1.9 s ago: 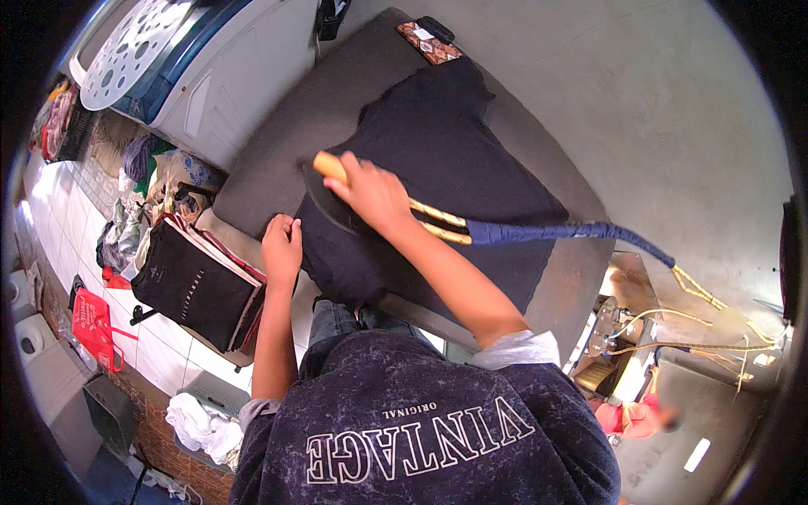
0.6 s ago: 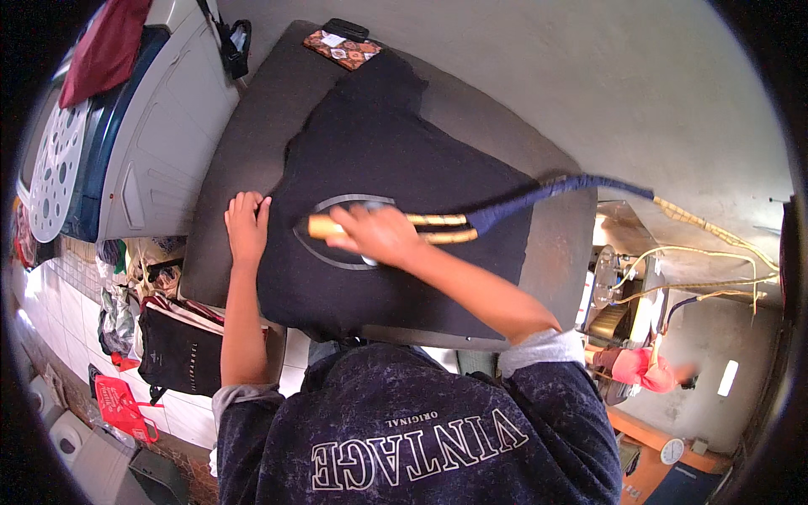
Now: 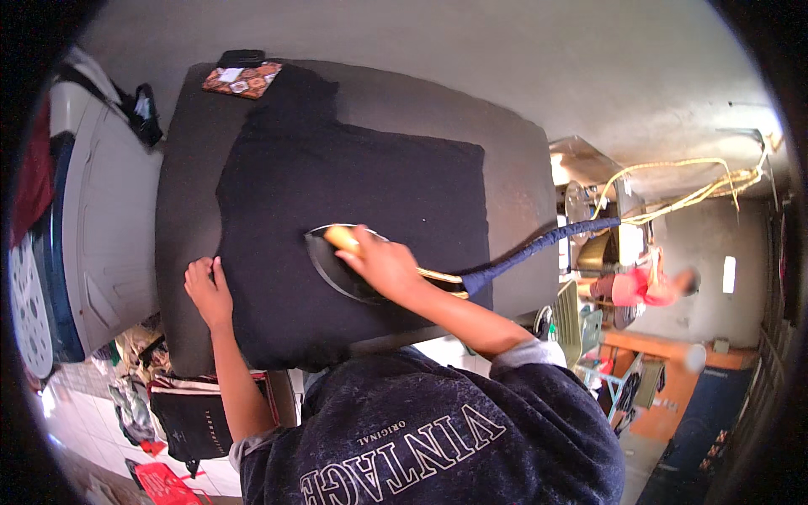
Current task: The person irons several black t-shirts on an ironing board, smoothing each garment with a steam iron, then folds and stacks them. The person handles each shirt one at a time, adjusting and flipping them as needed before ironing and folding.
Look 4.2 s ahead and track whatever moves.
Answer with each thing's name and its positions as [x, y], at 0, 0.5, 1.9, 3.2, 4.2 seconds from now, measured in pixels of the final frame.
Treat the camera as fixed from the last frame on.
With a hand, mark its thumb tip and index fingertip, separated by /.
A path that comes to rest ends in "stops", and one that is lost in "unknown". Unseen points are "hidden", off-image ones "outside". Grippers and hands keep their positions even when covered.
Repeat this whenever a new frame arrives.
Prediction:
steam iron with wooden handle: [347, 261] [453, 253] [518, 268] [521, 262] [293, 207]
black t-shirt with colorful leaf print: [347, 215] [347, 215] [346, 231] [354, 260] [341, 262]
left hand: [216, 260]/[211, 265] [224, 260]/[210, 248] [224, 323]/[219, 344] [217, 250]/[208, 251] [215, 248]/[209, 254]
right hand: [344, 251]/[364, 234] [457, 237]/[470, 231] [479, 301]/[483, 302] [527, 242]/[540, 244] [268, 200]/[287, 181]

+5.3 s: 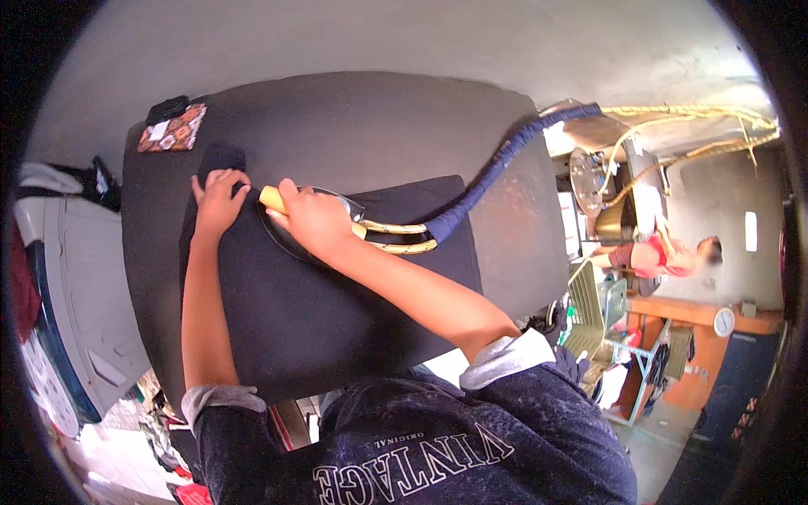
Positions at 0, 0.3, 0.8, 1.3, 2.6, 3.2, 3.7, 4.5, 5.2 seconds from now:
steam iron with wooden handle: [309, 223] [409, 195] [427, 297] [462, 181] [513, 192] stops
black t-shirt with colorful leaf print: [335, 284] [335, 273] [335, 273] [327, 277] [311, 273] [320, 273] [333, 277] [320, 296] [299, 285]
left hand: [248, 187]/[246, 183] [252, 188]/[252, 174] [343, 214]/[332, 182] [204, 397]/[186, 404] [192, 357]/[193, 357] [213, 368]/[208, 376] [213, 380]/[204, 385] [229, 385]/[206, 380] [200, 308]/[225, 316]
right hand: [271, 211]/[293, 195] [406, 158]/[430, 161] [417, 306]/[435, 287] [467, 156]/[485, 154] [481, 267]/[474, 265] [473, 276]/[480, 279] [476, 287]/[482, 291] [469, 269]/[477, 251] [298, 355]/[286, 353]

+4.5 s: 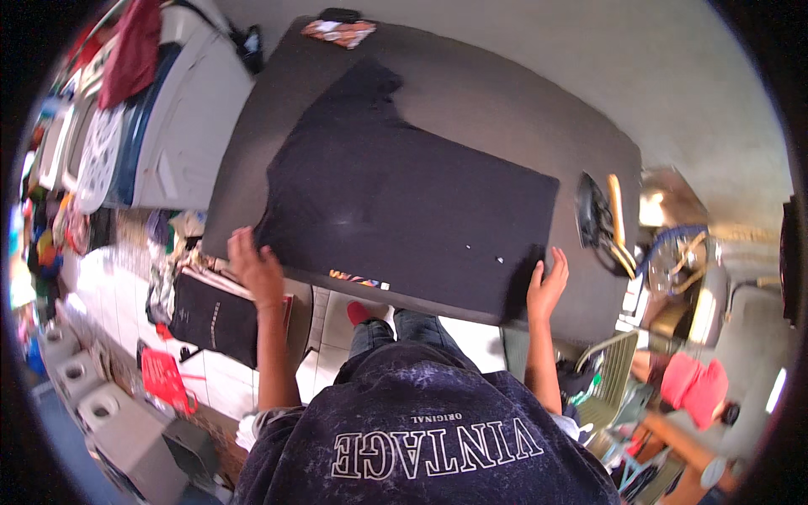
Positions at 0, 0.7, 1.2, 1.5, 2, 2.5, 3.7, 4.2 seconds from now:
black t-shirt with colorful leaf print: [398, 215] [384, 198] [390, 207] [398, 208] [387, 230] [381, 229] [397, 246] [424, 242]
left hand: [269, 248]/[252, 229] [286, 172]/[302, 194] [285, 134]/[281, 136] [327, 90]/[320, 95] [271, 234]/[266, 229] [273, 210]/[272, 210] [274, 161]/[270, 156] [380, 236]/[386, 223]
right hand: [537, 260]/[550, 248] [351, 251]/[341, 243] [511, 201]/[508, 176] [547, 191]/[546, 179] [538, 277]/[540, 267] [348, 193]/[354, 184] [513, 257]/[539, 242] [530, 290]/[534, 282]

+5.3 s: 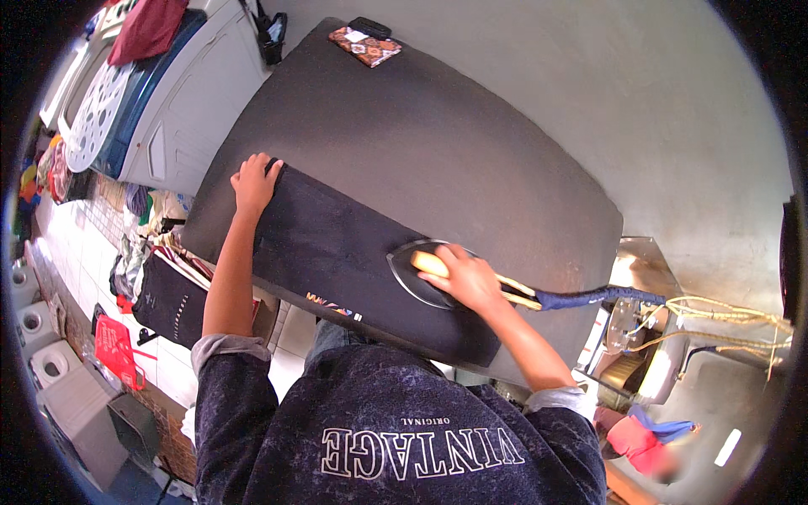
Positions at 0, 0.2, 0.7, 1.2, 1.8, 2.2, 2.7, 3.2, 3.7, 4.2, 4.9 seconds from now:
steam iron with wooden handle: [432, 273] [383, 235] [488, 280] [567, 311] [567, 311] [567, 311] [567, 311] [567, 311] [567, 311] [567, 311] [518, 294]
black t-shirt with colorful leaf print: [366, 263] [374, 263] [377, 270] [396, 278] [439, 294] [369, 263] [360, 261] [367, 262] [447, 161] [418, 234] [414, 250]
left hand: [279, 164]/[267, 163] [280, 165]/[269, 164] [273, 164]/[263, 163] [393, 308]/[405, 278] [426, 325]/[441, 301] [311, 223]/[327, 223] [333, 252]/[336, 221] [432, 252]/[433, 234] [374, 102]/[388, 92] [353, 306]/[358, 301] [351, 299]/[345, 298]
right hand: [424, 275]/[441, 255] [366, 231]/[388, 215] [488, 264]/[508, 267] [531, 315]/[543, 316] [572, 327]/[574, 315] [306, 287]/[322, 255] [395, 267]/[421, 242] [409, 301]/[447, 283] [526, 224]/[522, 203] [472, 318]/[462, 300] [531, 270]/[539, 273]

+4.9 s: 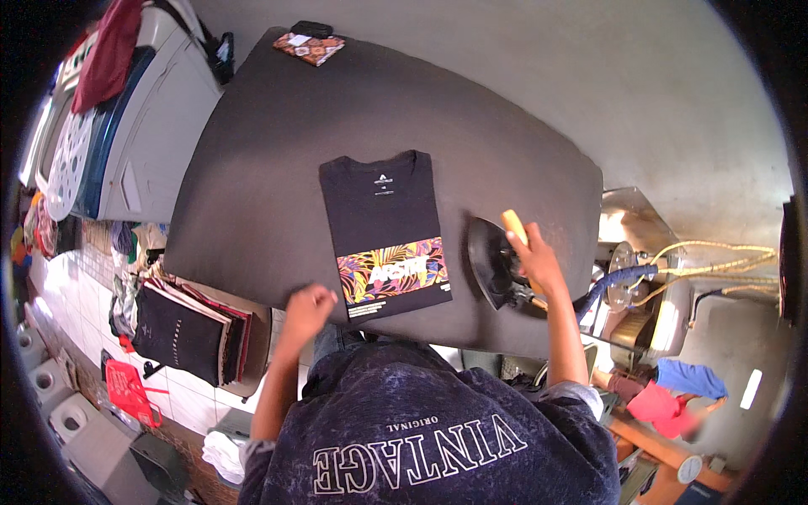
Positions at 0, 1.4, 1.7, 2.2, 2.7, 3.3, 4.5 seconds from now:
steam iron with wooden handle: [499, 260] [428, 209] [444, 176] [498, 204] [503, 210] stops
black t-shirt with colorful leaf print: [385, 236] [385, 236] [385, 236] [385, 233] [366, 238] [161, 341] [178, 340]
left hand: [335, 295]/[329, 295] [354, 195]/[346, 165] [360, 224]/[355, 192] [338, 246]/[319, 224] [316, 207]/[310, 200] [145, 349]/[138, 340] [213, 378]/[216, 376]
right hand: [511, 234]/[522, 237] [433, 206]/[453, 197] [446, 159]/[469, 163] [494, 209]/[512, 192] [431, 273]/[434, 270] [204, 318]/[207, 310] [234, 318]/[238, 314]

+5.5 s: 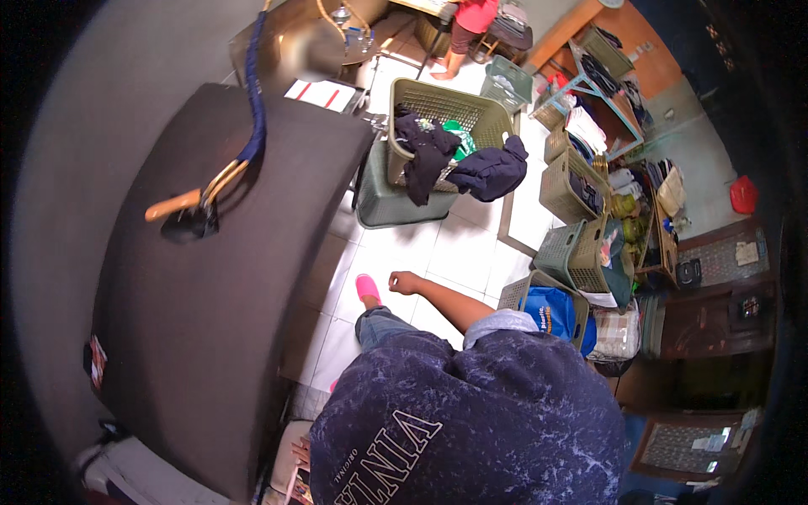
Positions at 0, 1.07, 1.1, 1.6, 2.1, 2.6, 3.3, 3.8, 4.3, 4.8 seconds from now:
black t-shirt with white lettering: [425, 155] [418, 145] [415, 142] [428, 107] [284, 156] [89, 338] [72, 379] hidden hidden [185, 371]
left hand: [307, 434]/[302, 435] [353, 231]/[351, 226] [350, 229]/[347, 221] [376, 124]/[371, 106] [233, 212]/[234, 191] [127, 375]/[122, 366] unknown
right hand: [382, 289]/[386, 281] [395, 188]/[400, 187] [397, 183]/[402, 181] [417, 45]/[413, 38] [313, 46]/outside unknown

